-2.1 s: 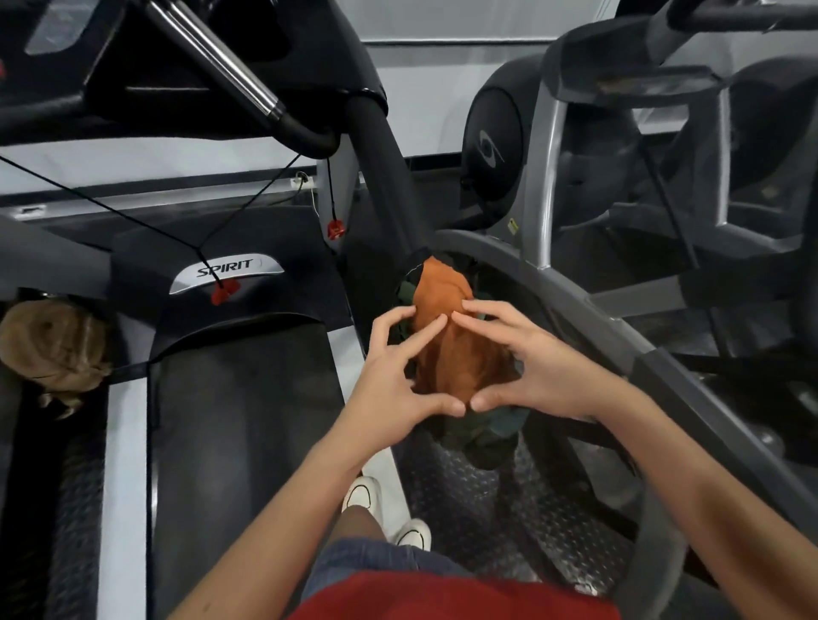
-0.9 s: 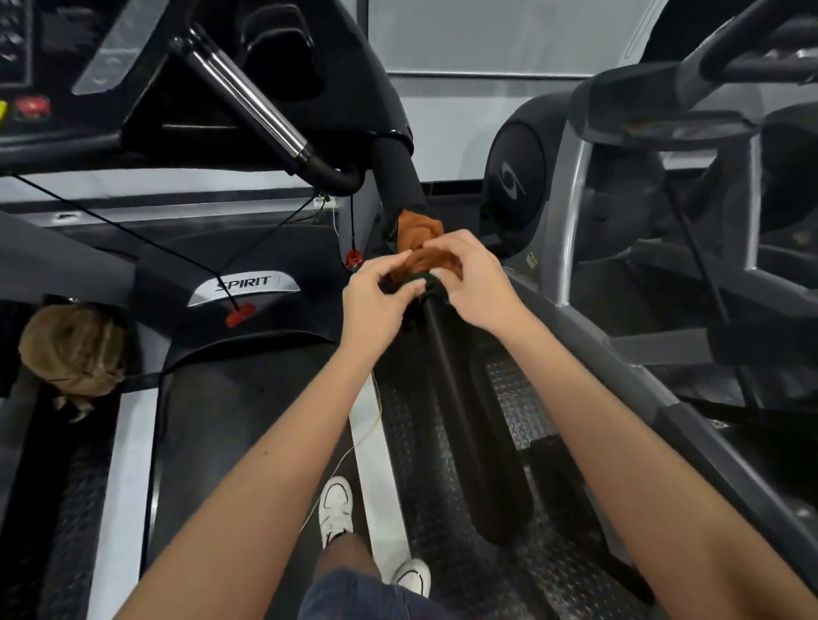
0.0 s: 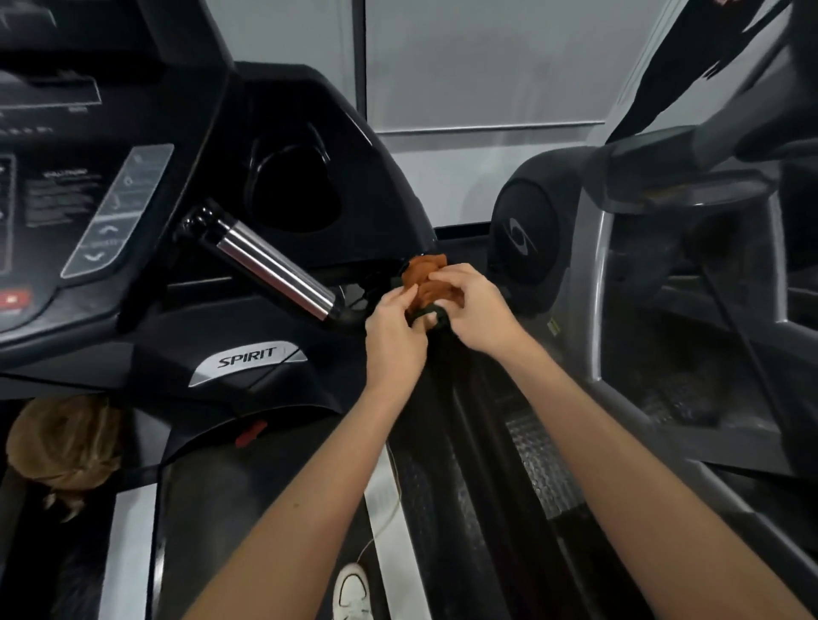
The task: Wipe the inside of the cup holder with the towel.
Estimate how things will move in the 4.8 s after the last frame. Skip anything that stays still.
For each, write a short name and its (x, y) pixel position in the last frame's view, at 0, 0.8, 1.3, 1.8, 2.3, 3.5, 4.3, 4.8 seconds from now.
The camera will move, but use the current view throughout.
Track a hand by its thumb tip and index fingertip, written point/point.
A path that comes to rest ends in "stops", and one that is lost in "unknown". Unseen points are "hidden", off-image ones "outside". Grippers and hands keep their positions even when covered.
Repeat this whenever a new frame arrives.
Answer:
orange and dark green towel: (427, 284) (346, 186) (249, 198) (254, 197) (252, 200) (315, 208) (312, 215) (307, 205)
left hand: (425, 311)/(415, 277) (219, 178)/(213, 131) (217, 133)/(207, 77) (223, 116)/(211, 60) (224, 112)/(213, 58) stops
right hand: (440, 298)/(428, 274) (309, 226)/(320, 224) (241, 193)/(246, 193) (241, 211)/(256, 183) (236, 210)/(251, 194) (303, 225)/(311, 235) (283, 212)/(293, 230) (304, 234)/(298, 224)

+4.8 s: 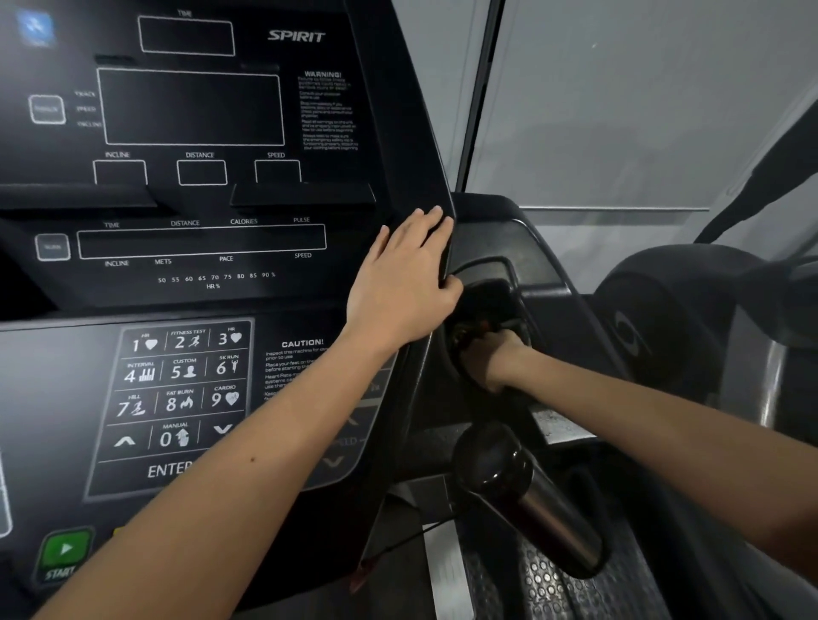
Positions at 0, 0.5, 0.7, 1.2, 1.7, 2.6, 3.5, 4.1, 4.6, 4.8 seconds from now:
orange and dark green towel: (483, 337) (477, 322) (474, 322) (462, 327) (504, 302) (515, 382) (469, 301) (466, 353) (464, 335) (503, 377)
right hand: (482, 375)/(465, 353) (439, 311)/(433, 322) (441, 313)/(443, 312) (439, 328)/(458, 297) (506, 370)/(488, 343) (480, 365)/(481, 389) (432, 324)/(451, 298) (439, 345)/(442, 319) (437, 338)/(442, 311) (498, 388)/(493, 388)

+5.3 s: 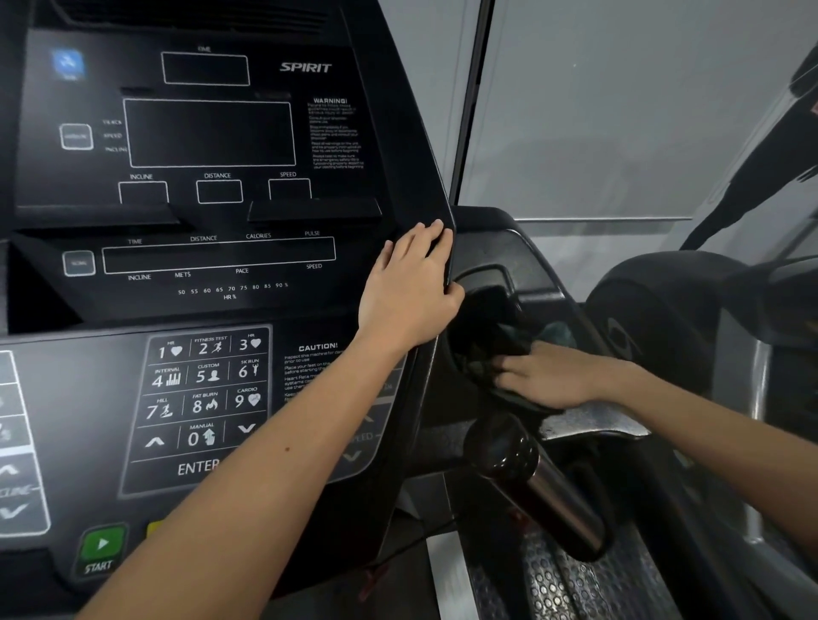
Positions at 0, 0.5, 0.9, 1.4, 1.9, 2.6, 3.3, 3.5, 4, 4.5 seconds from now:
orange and dark green towel: (511, 364) (484, 343) (476, 334) (483, 342) (473, 335) (462, 337) (462, 342) (462, 345) (494, 375) (538, 334)
right hand: (495, 374)/(493, 372) (502, 386)/(501, 399) (473, 370)/(473, 367) (504, 383)/(488, 374) (481, 378)/(470, 362) (447, 339)/(459, 302) (454, 356)/(444, 339) (455, 356)/(447, 339) (491, 388)/(474, 377) (500, 375)/(518, 371)

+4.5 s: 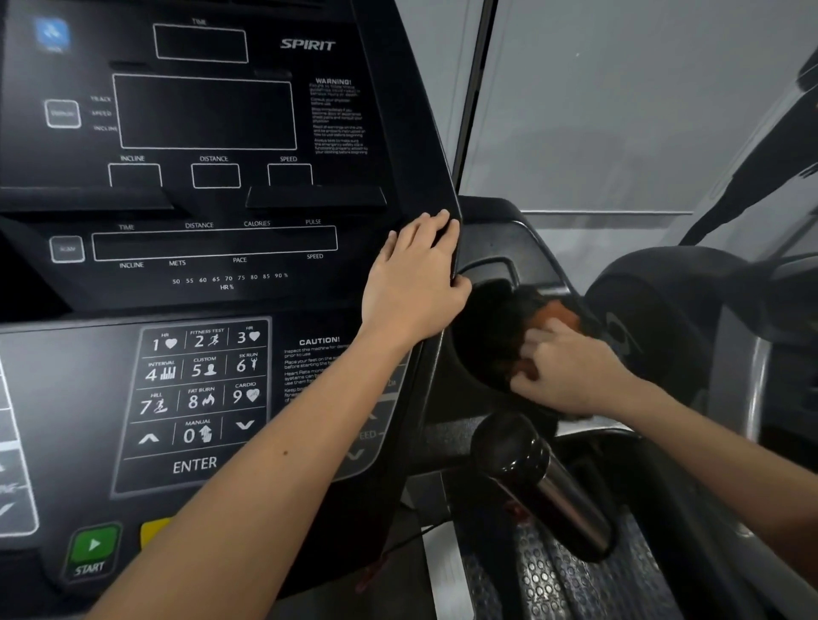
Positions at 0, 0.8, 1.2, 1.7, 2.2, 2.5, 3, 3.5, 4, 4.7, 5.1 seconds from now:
orange and dark green towel: (543, 330) (503, 355) (463, 330) (546, 317) (515, 272) (555, 349) (481, 300) (471, 350) (490, 347) (504, 359) (484, 338)
right hand: (504, 371)/(522, 367) (461, 365)/(456, 343) (435, 330)/(437, 302) (521, 361)/(518, 339) (517, 334)/(501, 301) (518, 378)/(520, 367) (440, 326)/(442, 298) (458, 374)/(446, 358) (495, 380)/(488, 385) (480, 357)/(477, 370) (505, 380)/(485, 371)

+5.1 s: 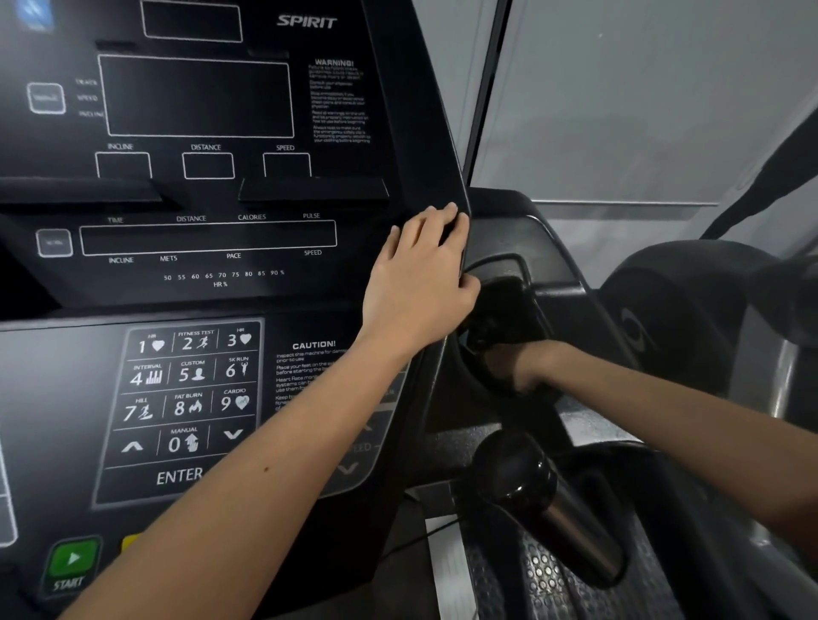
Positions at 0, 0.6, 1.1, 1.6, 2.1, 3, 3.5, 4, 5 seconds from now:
orange and dark green towel: (492, 339) (508, 356) (497, 329) (500, 365) (474, 357) (546, 347) (526, 291) (535, 293) (501, 277)
right hand: (513, 383)/(492, 373) (500, 356)/(496, 370) (491, 381)/(475, 350) (469, 357)/(468, 382) (463, 361)/(449, 340) (573, 393)/(546, 386) (549, 335)/(531, 313) (540, 343)/(525, 318) (449, 307)/(490, 267)

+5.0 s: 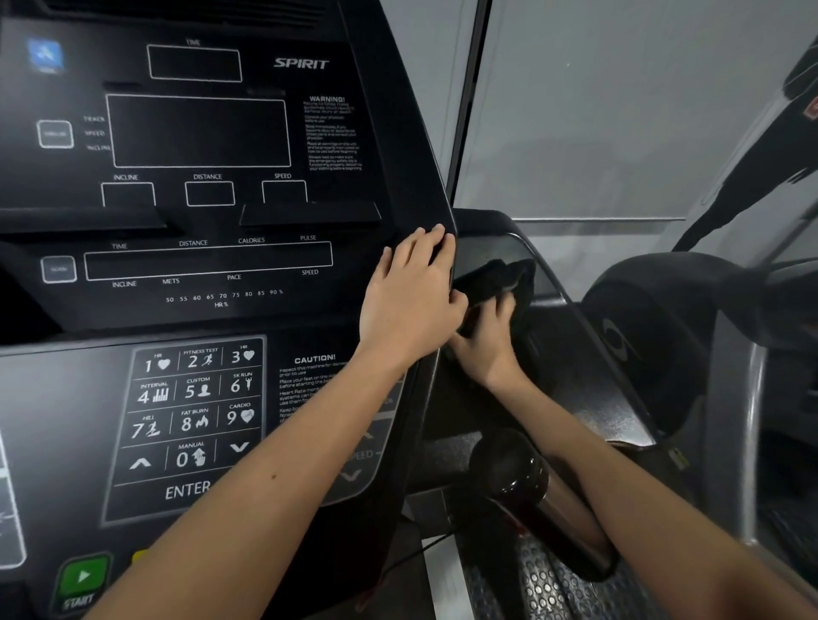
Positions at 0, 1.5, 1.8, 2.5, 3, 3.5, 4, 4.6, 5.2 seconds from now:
orange and dark green towel: (488, 291) (466, 322) (495, 384) (549, 330) (532, 296) (483, 397) (483, 304) (479, 296) (476, 356)
right hand: (440, 321)/(477, 282) (454, 349)/(443, 305) (499, 399)/(487, 397) (537, 356)/(517, 330) (519, 353)/(503, 308) (454, 402)/(426, 356) (462, 319)/(488, 264) (446, 324)/(469, 282) (470, 392)/(467, 406)

